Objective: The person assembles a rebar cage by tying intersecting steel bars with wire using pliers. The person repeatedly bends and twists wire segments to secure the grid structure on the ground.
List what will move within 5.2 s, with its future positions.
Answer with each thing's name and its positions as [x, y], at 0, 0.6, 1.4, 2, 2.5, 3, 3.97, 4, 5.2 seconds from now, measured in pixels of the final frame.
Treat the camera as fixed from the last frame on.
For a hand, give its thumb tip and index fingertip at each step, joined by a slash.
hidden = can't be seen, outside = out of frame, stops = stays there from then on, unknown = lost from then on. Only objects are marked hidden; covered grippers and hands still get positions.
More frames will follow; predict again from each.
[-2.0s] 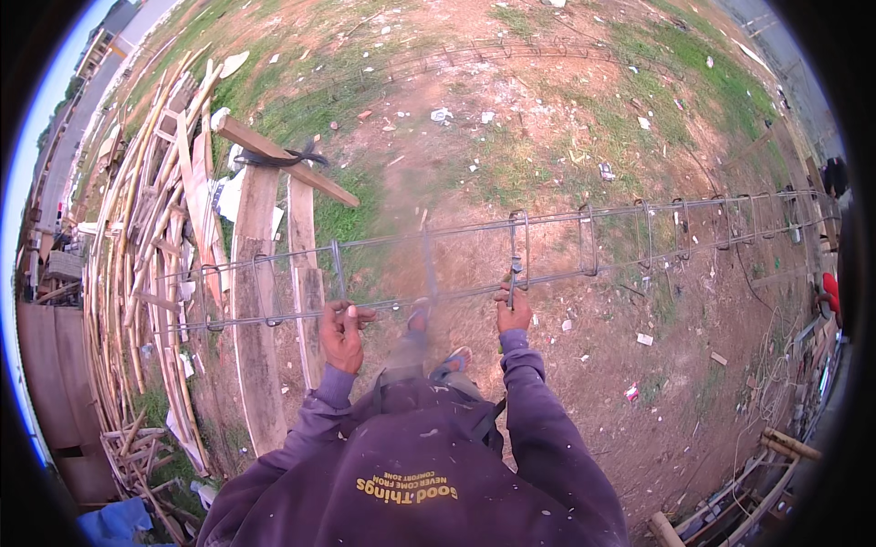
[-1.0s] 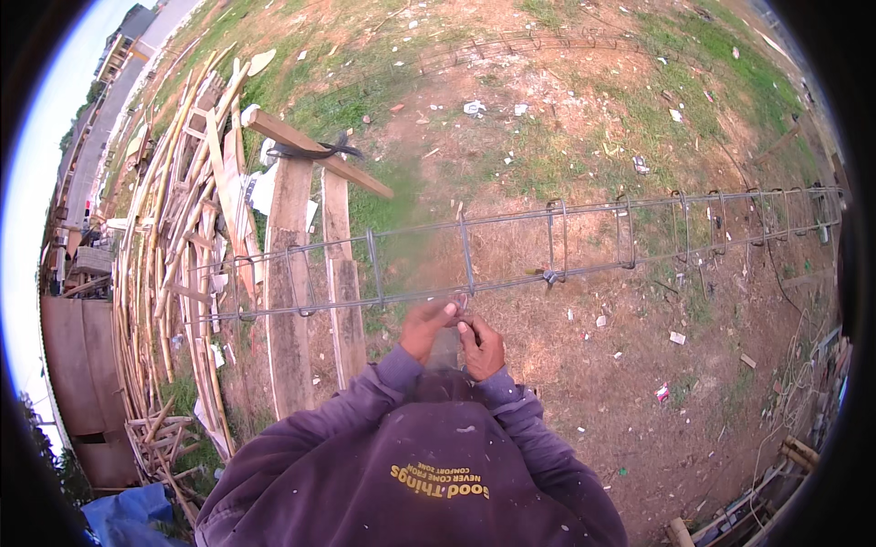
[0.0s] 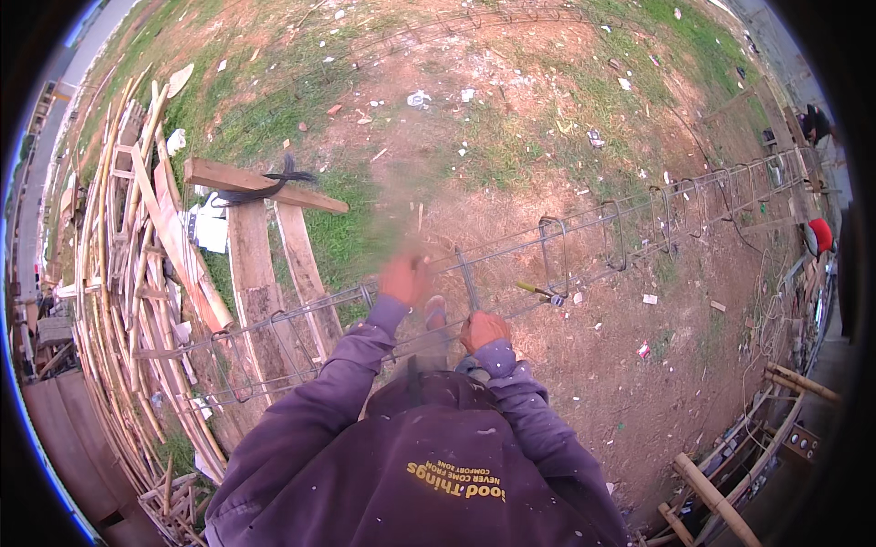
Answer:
short piece of tie wire: [426, 260] [457, 252] [457, 250] [447, 245] [459, 254] [461, 259] [464, 254] [464, 252] [472, 257]
left hand: [430, 262]/[418, 259] [452, 249]/[450, 244] [457, 245]/[451, 258] [447, 239]/[448, 265] [465, 246]/[450, 264] [468, 248]/[453, 265] [464, 255]/[452, 276] [463, 257]/[452, 278] [472, 255]/[461, 264]
right hand: [469, 326]/[474, 324] [456, 284]/[449, 291] [461, 284]/[452, 287] [457, 285]/[452, 282] [458, 277]/[452, 278] [467, 267]/[466, 265] [471, 249]/[475, 238] [475, 248]/[480, 241] [491, 274]/[498, 279]

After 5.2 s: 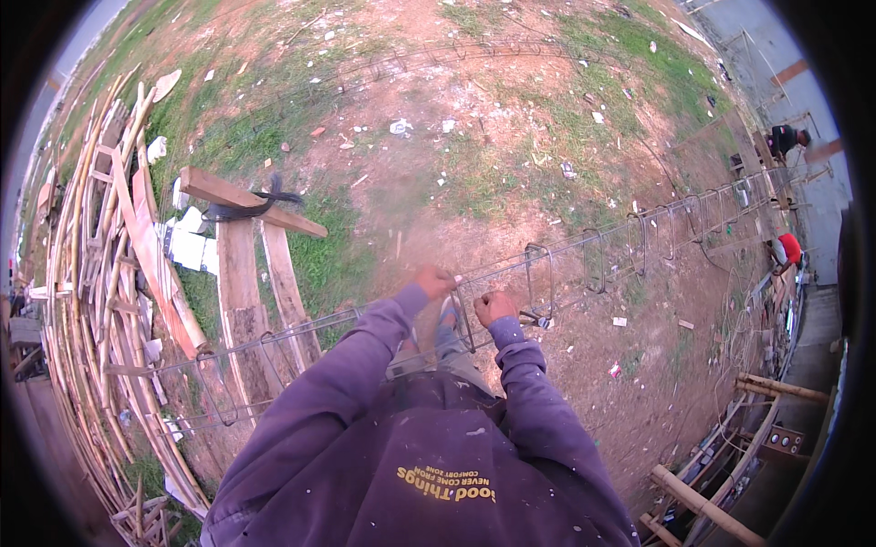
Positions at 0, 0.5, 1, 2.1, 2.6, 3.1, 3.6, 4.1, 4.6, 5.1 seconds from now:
pliers with yellow-green handles: [535, 320] [531, 317] [585, 295] [478, 287] [486, 298] [502, 295] [498, 292] [489, 271] [481, 286] [492, 279]
left hand: [462, 281]/[451, 289] [454, 278]/[445, 287] [431, 326]/[426, 320] [476, 301]/[480, 291] [468, 293]/[478, 295] [465, 286]/[474, 290] [469, 285]/[475, 288] [460, 287]/[470, 292] [534, 295]/[531, 266] [535, 280]/[529, 257]
right hand: [479, 299]/[485, 303] [526, 323]/[537, 315] [610, 273]/[604, 262] [518, 296]/[492, 277] [505, 307]/[512, 298] [506, 312]/[520, 308] [509, 300]/[530, 303] [523, 273]/[515, 246] [535, 310]/[537, 310] [548, 298]/[562, 276]

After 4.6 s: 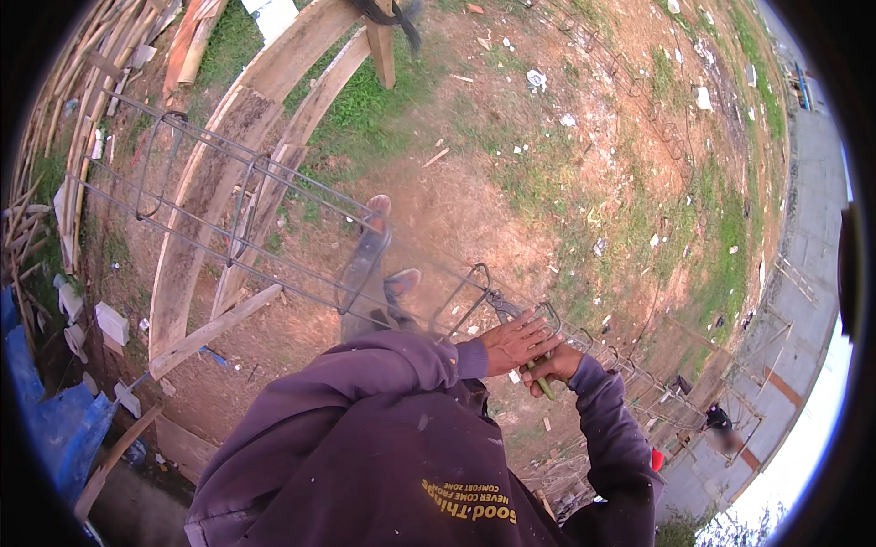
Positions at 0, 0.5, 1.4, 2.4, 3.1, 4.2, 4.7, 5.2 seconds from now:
pliers with yellow-green handles: [512, 317] [522, 317] [524, 302] [449, 387] [508, 315] [507, 335] stops
short piece of tie wire: hidden hidden hidden hidden hidden [222, 339] [240, 239] [270, 151]
left hand: [532, 357]/[556, 339] [541, 343]/[558, 326] [548, 333]/[564, 318] [449, 358]/[440, 346] [350, 355]/[357, 347] [198, 320]/[218, 314] [227, 180]/[217, 168] [268, 149]/[255, 153]
right hand: [525, 373]/[524, 371] [542, 374]/[562, 365] [574, 336]/[581, 325] [466, 401]/[468, 396] [488, 331]/[515, 323] [239, 348]/[242, 353] [254, 241]/[265, 236] [241, 210]/[251, 211]

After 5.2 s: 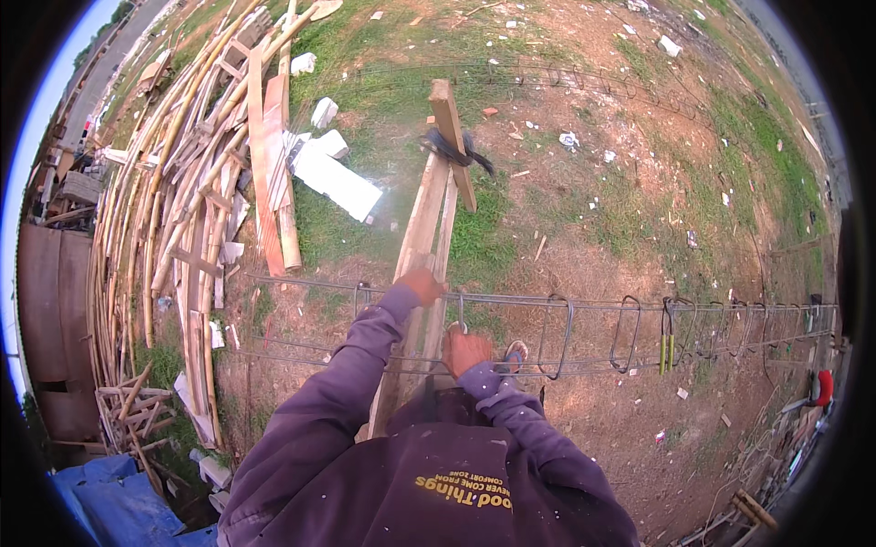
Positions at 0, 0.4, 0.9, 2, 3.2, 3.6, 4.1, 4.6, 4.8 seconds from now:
short piece of tie wire: [446, 290] [434, 293] [452, 287] [467, 292] [462, 287] [476, 285] [467, 292] hidden hidden
left hand: [445, 289]/[432, 297] [437, 287]/[416, 302] [456, 275]/[454, 275] [465, 297]/[460, 289] [469, 309]/[462, 284] [482, 299]/[472, 282] [463, 296]/[460, 282] [458, 283]/[451, 282] [452, 301]/[435, 286]
right hand: [449, 338]/[455, 337] [430, 347]/[430, 350] [447, 323]/[453, 321] [472, 295]/[475, 293] [469, 287]/[466, 277] [473, 280]/[473, 269] [488, 294]/[489, 293] [653, 340]/[667, 330] [662, 333]/[670, 330]

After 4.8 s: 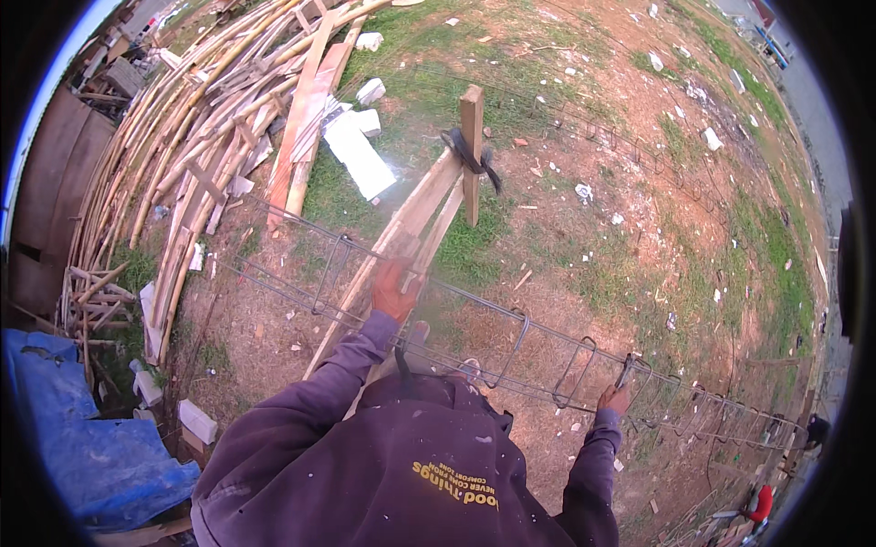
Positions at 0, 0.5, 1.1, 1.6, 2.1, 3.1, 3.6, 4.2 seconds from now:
pliers with yellow-green handles: [623, 375] [516, 308] [470, 268] [472, 282] [479, 297] [481, 295] [477, 264] [486, 288]
left hand: [420, 278]/[410, 260] [437, 286]/[440, 286] [440, 286]/[446, 294] [444, 290]/[452, 294] [447, 294]/[455, 300] [440, 288]/[442, 303] [412, 295]/[414, 301] [506, 287]/[498, 272]
right hand: [613, 387]/[621, 388] [535, 332]/[519, 298] [504, 282]/[465, 263] [490, 282]/[498, 276] [472, 313]/[497, 313] [483, 320]/[502, 307] [507, 256]/[498, 235] [491, 256]/[512, 282]

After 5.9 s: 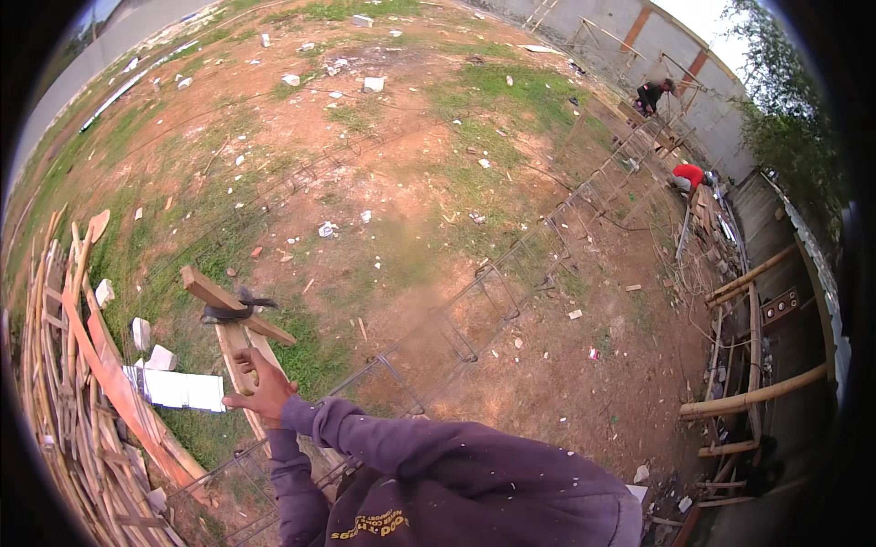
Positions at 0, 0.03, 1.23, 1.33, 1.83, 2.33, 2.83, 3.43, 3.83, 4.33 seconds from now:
pliers with yellow-green handles: hidden hidden [414, 344] [446, 344] [545, 398] [508, 426] [490, 414] [492, 438] [491, 425] [488, 434]
left hand: [293, 384]/[272, 369] [291, 385]/[271, 369] [408, 332]/[385, 312] [393, 345]/[374, 333] [199, 328]/[205, 330] [203, 326]/[207, 328] [210, 320]/[212, 325] [210, 335]/[215, 337] [211, 340]/[216, 339] [214, 333]/[218, 332]
right hand: [228, 383]/[237, 360] [230, 387]/[235, 359] [417, 330]/[403, 318] [448, 334]/[440, 329] [537, 392]/[542, 390] [506, 435]/[511, 426] [489, 422]/[493, 418] [496, 451]/[499, 448] [487, 435]/[493, 435] [491, 445]/[495, 443]

